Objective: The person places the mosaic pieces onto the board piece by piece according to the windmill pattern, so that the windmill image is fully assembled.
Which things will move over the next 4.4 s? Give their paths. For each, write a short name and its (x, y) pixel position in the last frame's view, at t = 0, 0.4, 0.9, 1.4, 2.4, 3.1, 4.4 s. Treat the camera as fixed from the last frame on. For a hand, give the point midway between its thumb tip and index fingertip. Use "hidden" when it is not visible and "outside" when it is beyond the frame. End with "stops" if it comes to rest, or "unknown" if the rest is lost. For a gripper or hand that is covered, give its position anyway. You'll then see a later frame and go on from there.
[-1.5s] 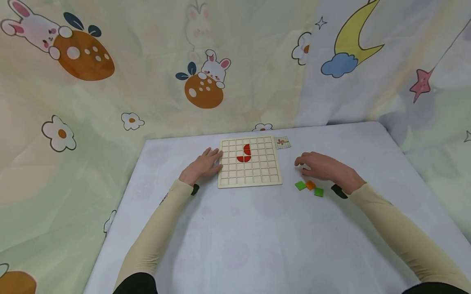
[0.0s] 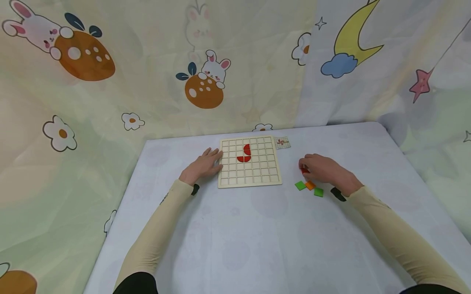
red quarter-circle mosaic piece: (305, 171) (294, 171) (276, 164) (263, 159) (258, 153) (257, 149) (255, 149)
right hand: (306, 174) (294, 176) (276, 168) (263, 164) (257, 156) (257, 151) (254, 151)

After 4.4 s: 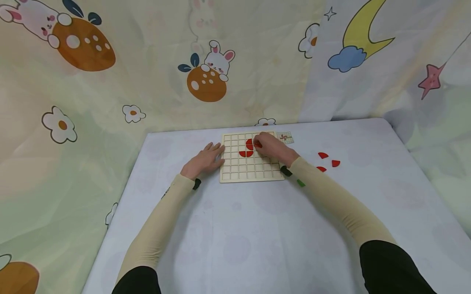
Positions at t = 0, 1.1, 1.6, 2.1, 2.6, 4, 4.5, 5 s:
red quarter-circle mosaic piece: (322, 155) (322, 155) (322, 155) (322, 155) hidden (298, 148) (272, 147) (265, 146)
right hand: (257, 147) (260, 148) (260, 147) (273, 152) (309, 155) (299, 152) (273, 149) (267, 148)

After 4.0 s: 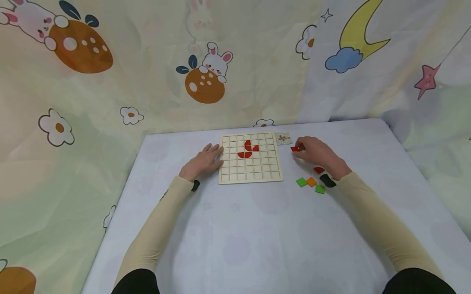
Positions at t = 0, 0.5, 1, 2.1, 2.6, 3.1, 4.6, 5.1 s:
red quarter-circle mosaic piece: (296, 149) (270, 147) (264, 147) stops
red quarter-circle mosaic piece: (319, 170) (319, 170) (319, 170) (319, 170) (319, 170) (319, 170) (306, 170) (304, 169)
right hand: (297, 153) (272, 150) (266, 149) (266, 149) (284, 154) (322, 169) (310, 172) (307, 173)

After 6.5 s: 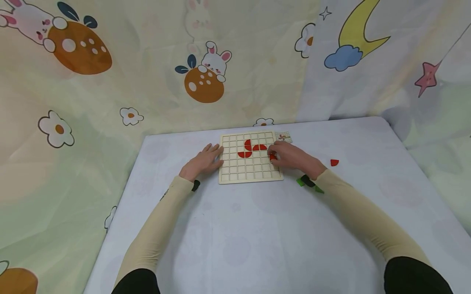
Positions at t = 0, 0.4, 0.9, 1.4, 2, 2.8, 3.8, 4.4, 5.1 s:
red quarter-circle mosaic piece: (272, 156) (260, 154) (256, 153) stops
red quarter-circle mosaic piece: (334, 163) (334, 163) (334, 163) (334, 163) (334, 163) (334, 163) (334, 163) (334, 163) (325, 160)
right hand: (273, 159) (259, 157) (257, 157) (257, 156) (311, 157) (336, 166) (335, 167) (335, 167) (325, 165)

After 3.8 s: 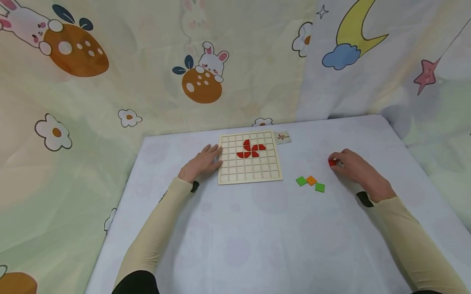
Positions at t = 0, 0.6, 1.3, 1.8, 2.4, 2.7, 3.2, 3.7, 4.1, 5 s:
red quarter-circle mosaic piece: (333, 163) (333, 162) (324, 160) (292, 158) (263, 160) (259, 161) stops
right hand: (334, 166) (334, 166) (324, 164) (293, 163) (263, 164) (259, 164) (258, 163) (258, 163) (259, 161) (281, 167)

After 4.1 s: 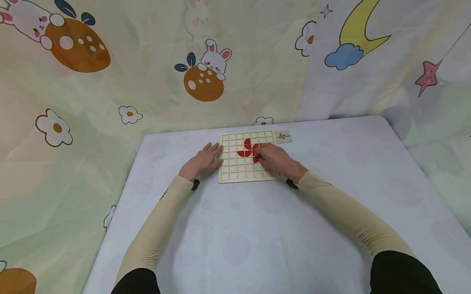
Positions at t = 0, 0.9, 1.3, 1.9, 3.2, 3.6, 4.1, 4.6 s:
green square mosaic piece: (302, 180) (302, 180) (302, 180) (301, 180) (249, 162) stops
right hand: (259, 160) (282, 166) (308, 177) (305, 183) (251, 165) (251, 165) (251, 162) (249, 161)

